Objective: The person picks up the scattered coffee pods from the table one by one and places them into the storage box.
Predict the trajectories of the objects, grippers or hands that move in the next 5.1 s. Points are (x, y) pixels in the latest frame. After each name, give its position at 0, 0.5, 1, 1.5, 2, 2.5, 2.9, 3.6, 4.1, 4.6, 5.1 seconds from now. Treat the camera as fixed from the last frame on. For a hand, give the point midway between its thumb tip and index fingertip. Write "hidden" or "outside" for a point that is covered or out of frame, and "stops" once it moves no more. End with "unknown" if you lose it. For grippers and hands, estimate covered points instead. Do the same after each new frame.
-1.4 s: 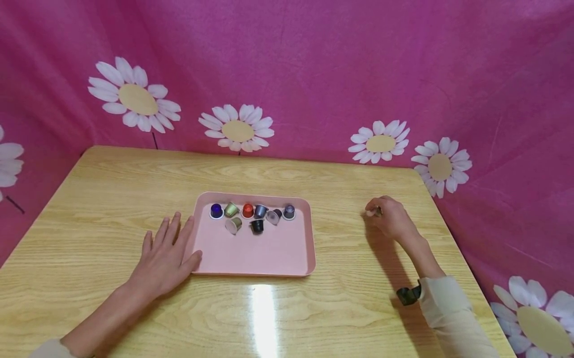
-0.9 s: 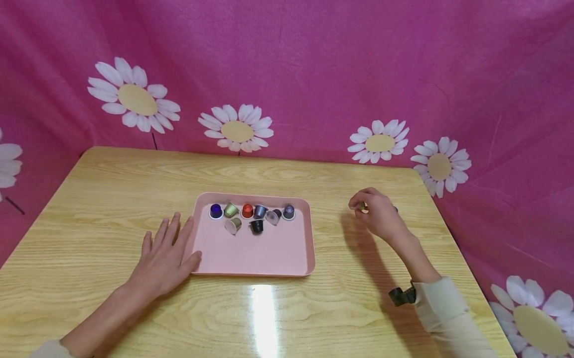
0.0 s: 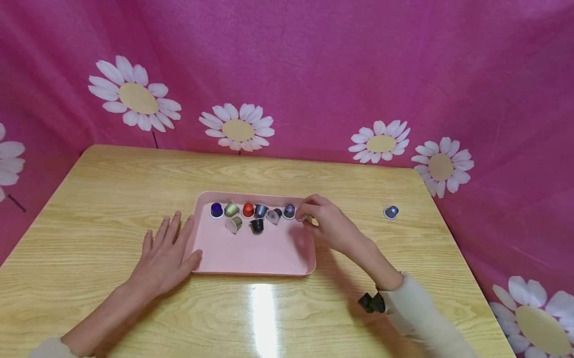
olive green coffee pod: (305, 218) (279, 229) (272, 234) stops
right hand: (303, 220) (280, 231) (274, 235) (272, 236) (271, 237) (274, 234) (283, 230) (317, 211) (349, 206) (380, 203) (382, 208)

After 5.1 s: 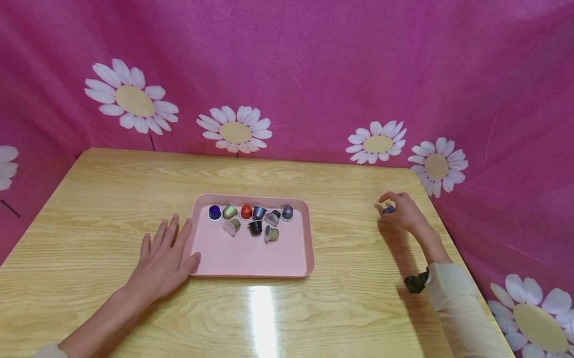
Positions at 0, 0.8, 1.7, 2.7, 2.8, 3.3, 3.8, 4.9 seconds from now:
blue coffee pod: (388, 210) (388, 211) (376, 205) (318, 219) (314, 221) (291, 230) (274, 239) (260, 241)
right hand: (379, 209) (383, 211) (372, 206) (317, 221) (312, 224) (292, 232) (276, 240) (261, 243)

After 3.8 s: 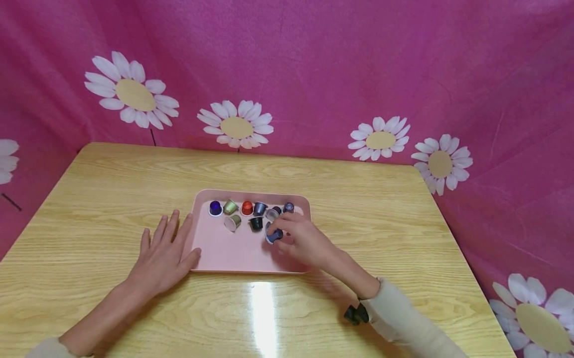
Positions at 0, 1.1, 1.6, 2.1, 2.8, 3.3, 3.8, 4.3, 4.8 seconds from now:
blue coffee pod: (274, 236) (260, 238) (257, 239) (256, 240) (256, 239) (257, 238) stops
right hand: (277, 237) (262, 240) (259, 240) (259, 240) (258, 240) (260, 239) (263, 238) stops

